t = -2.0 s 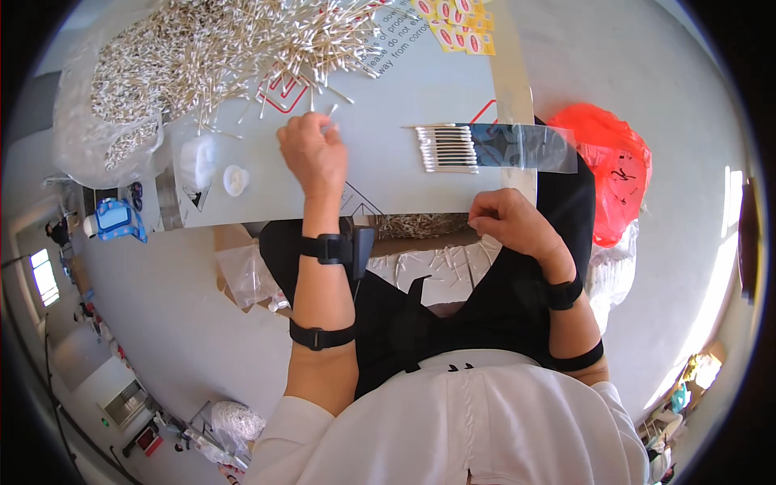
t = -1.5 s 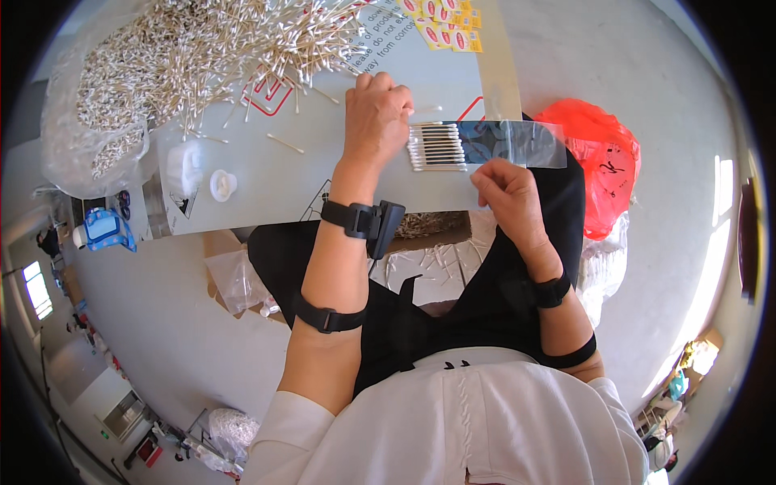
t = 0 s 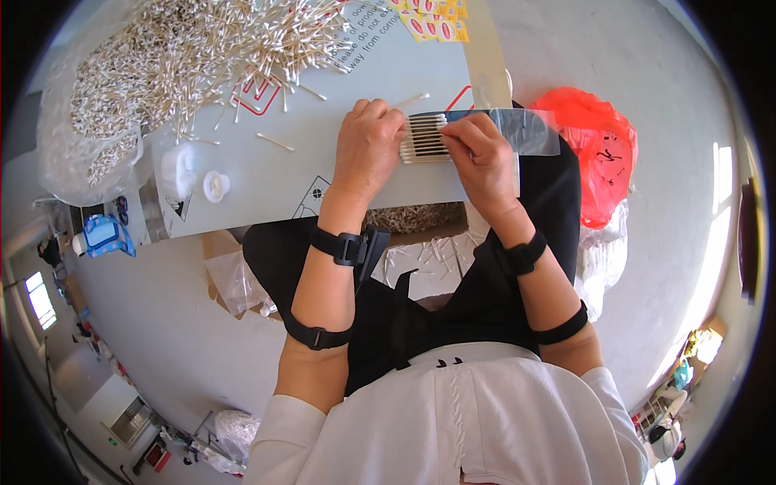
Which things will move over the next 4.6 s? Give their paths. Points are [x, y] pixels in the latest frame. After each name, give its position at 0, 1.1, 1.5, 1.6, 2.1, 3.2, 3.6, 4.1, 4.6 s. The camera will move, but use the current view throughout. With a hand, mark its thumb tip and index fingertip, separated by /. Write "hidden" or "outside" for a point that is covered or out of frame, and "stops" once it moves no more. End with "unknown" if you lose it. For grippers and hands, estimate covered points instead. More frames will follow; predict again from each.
left hand: [400, 132]/[397, 128] [378, 144]/[385, 138] [389, 180]/[395, 177] [381, 141]/[387, 131] [412, 120]/[413, 101] [421, 164]/[401, 110] [445, 172]/[422, 113] unknown
right hand: [447, 138]/[447, 132] [472, 130]/[473, 122] [479, 124]/[476, 116] [481, 123]/[475, 113] [486, 112]/[471, 92] [457, 224]/[456, 221] [469, 156]/[468, 150] [463, 153]/[461, 146] [462, 148]/[461, 140]

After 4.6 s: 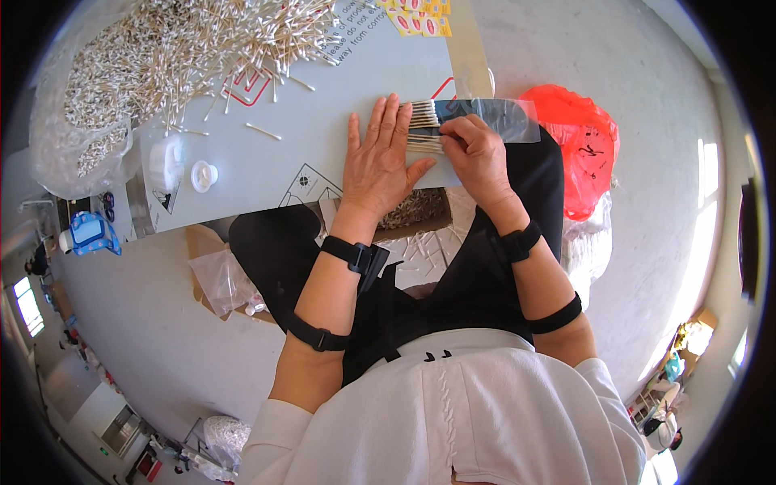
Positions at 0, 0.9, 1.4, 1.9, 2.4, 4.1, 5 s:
right hand: [446, 138]/[444, 130] [441, 128]/[439, 123] [442, 131]/[442, 129] [448, 149]/[447, 146] [448, 145]/[447, 139] [443, 126]/[440, 117] [440, 147]/[436, 98]

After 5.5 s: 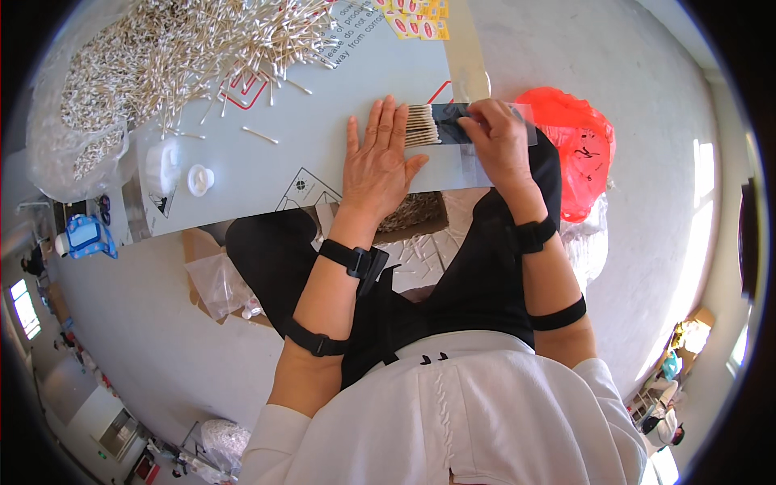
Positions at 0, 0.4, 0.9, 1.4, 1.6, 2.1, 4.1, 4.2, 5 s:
row of cotton swabs: [414, 126] [416, 124] [434, 122] [448, 120] [447, 119] [448, 119] [451, 120] [450, 120] hidden
dark flat card: [453, 124] [490, 121] [461, 120] [469, 121] [462, 121] [455, 121] [468, 123] [467, 123] [462, 121]
right hand: [457, 127]/[462, 107] [430, 142]/[425, 102] [447, 141]/[445, 106] [480, 124]/[485, 122] [472, 129]/[471, 127] [465, 109]/[466, 107] [480, 117]/[478, 112] [479, 116]/[476, 111] [474, 121]/[473, 119]

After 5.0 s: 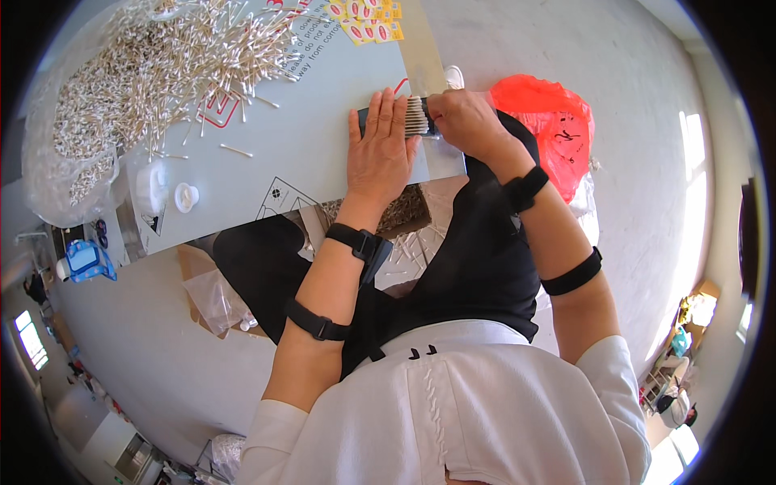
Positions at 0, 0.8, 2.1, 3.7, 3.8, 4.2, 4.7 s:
row of cotton swabs: hidden [413, 116] [416, 111] [428, 118] stops
right hand: [438, 115]/[437, 114] [433, 132]/[437, 132] [438, 113]/[443, 110] [434, 114]/[443, 116] [433, 114]/[442, 116] [496, 103]/[497, 107] [453, 102]/[453, 102]

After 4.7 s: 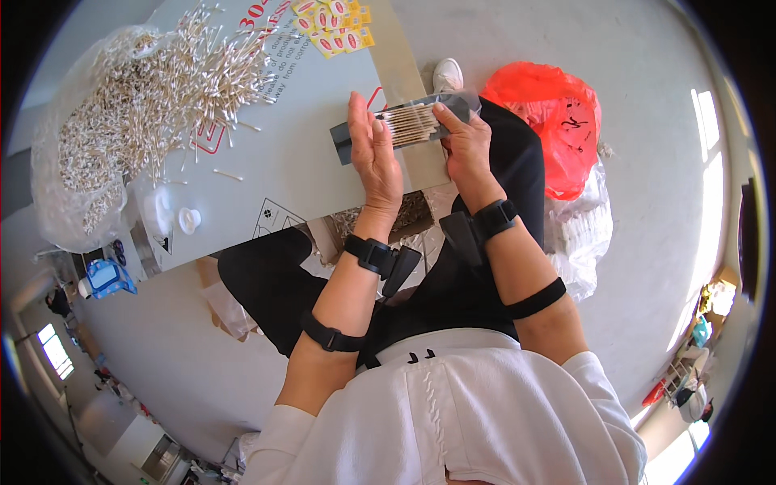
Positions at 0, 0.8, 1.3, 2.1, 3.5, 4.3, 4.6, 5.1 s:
left hand: [375, 119]/[353, 93] [421, 134]/[379, 94] [430, 155]/[382, 110] [428, 157]/[375, 114] [426, 154]/[375, 111] [425, 153]/[378, 108] [364, 96]/[343, 74] [346, 51]/[338, 36]
right hand: [436, 103]/[437, 103] [440, 105]/[439, 108] [438, 122]/[443, 128] [439, 98]/[434, 106] [455, 95]/[439, 110] [446, 103]/[433, 116] [466, 103]/[449, 118] [450, 109]/[438, 117]

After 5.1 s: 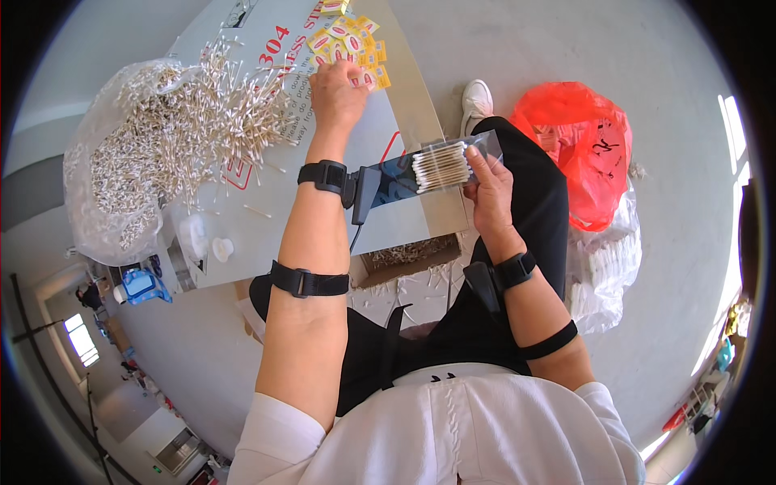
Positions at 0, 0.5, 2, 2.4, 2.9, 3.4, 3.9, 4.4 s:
row of cotton swabs: [441, 166] [440, 167] [440, 164] [439, 164] [439, 165] [432, 165] [437, 165] [415, 172]
clear plastic sleeve: [460, 159] [459, 161] [458, 158] [456, 158] [457, 158] [458, 157] [463, 156] [480, 156]
yellow paper label: [363, 79] [375, 86] [419, 173] [416, 171] [403, 172] [393, 177] [386, 188] [385, 189]
left hand: [368, 86]/[360, 71] [368, 95]/[360, 86] [404, 165]/[399, 172] [397, 164]/[395, 170] [391, 164]/[391, 170] [381, 171]/[381, 176] [376, 177]/[377, 182] [374, 182]/[375, 185]
right hand: [472, 149]/[461, 157] [462, 154]/[458, 159] [456, 150]/[454, 154] [453, 152]/[452, 155] [452, 153]/[451, 153] [445, 165]/[449, 156] [459, 153]/[466, 149] [423, 168]/[424, 165]

